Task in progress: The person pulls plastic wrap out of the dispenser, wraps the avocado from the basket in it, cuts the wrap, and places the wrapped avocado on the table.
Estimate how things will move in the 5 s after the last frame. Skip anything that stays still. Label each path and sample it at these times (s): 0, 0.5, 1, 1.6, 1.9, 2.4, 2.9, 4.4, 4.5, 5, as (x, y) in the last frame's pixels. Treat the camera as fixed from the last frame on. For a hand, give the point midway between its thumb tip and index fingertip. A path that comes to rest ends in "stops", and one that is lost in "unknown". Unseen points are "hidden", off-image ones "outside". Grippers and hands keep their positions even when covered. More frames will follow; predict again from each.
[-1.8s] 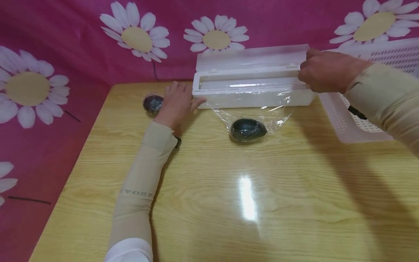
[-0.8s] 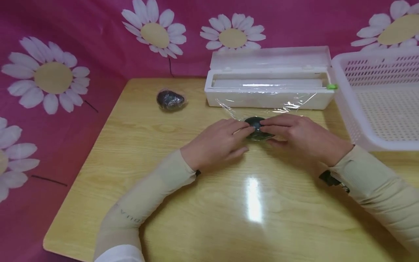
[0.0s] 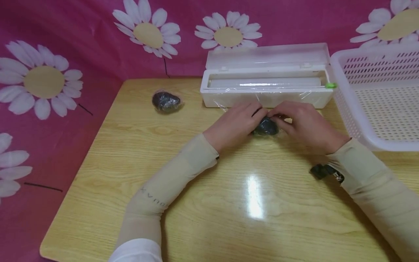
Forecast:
dark green avocado: (264, 127) (263, 132) (260, 138) (259, 139) (258, 141) (257, 139) (258, 142) (261, 142) stops
sheet of clear plastic wrap: (265, 116) (263, 130) (259, 138) (255, 137) (256, 139) (258, 140) (266, 141) stops
left hand: (260, 119) (260, 133) (256, 137) (240, 145) (240, 144) (257, 137) (258, 141) (268, 139) (269, 139) (262, 146)
right hand: (270, 118) (263, 131) (264, 139) (259, 140) (258, 142) (258, 140) (271, 120) (269, 125) (271, 125) (278, 134)

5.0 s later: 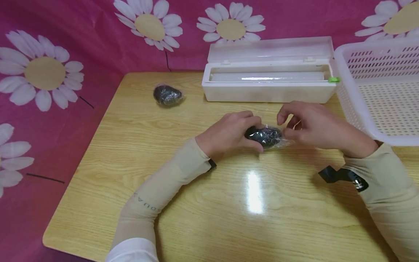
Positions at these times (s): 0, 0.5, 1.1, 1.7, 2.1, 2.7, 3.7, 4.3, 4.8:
dark green avocado: (263, 136) (261, 136) (263, 142) (262, 140) (260, 139) (258, 136) (256, 136) stops
sheet of clear plastic wrap: (268, 137) (266, 136) (267, 141) (266, 140) (264, 140) (262, 137) (260, 136) stops
left hand: (263, 141) (262, 140) (262, 147) (263, 140) (264, 138) (262, 136) (245, 131) (246, 136) (254, 134)
right hand: (280, 129) (280, 135) (270, 122) (271, 138) (269, 136) (270, 133) (268, 132) (265, 134) (263, 132)

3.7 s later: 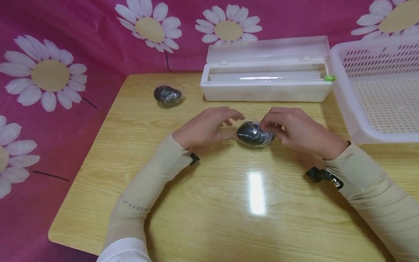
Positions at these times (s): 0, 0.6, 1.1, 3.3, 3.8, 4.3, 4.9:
left hand: (243, 130) (244, 134) (252, 133) (253, 133) (250, 131) (250, 132) (255, 131)

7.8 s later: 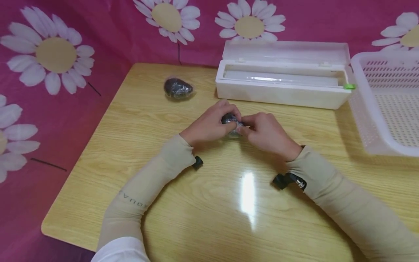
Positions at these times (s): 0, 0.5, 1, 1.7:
dark green avocado: (231, 124) (213, 116) (195, 112) (170, 107)
sheet of clear plastic wrap: (234, 126) (216, 116) (198, 113) (172, 109)
left hand: (239, 123) (222, 119) (202, 115) (175, 109)
right hand: (238, 126) (221, 117) (202, 113) (178, 108)

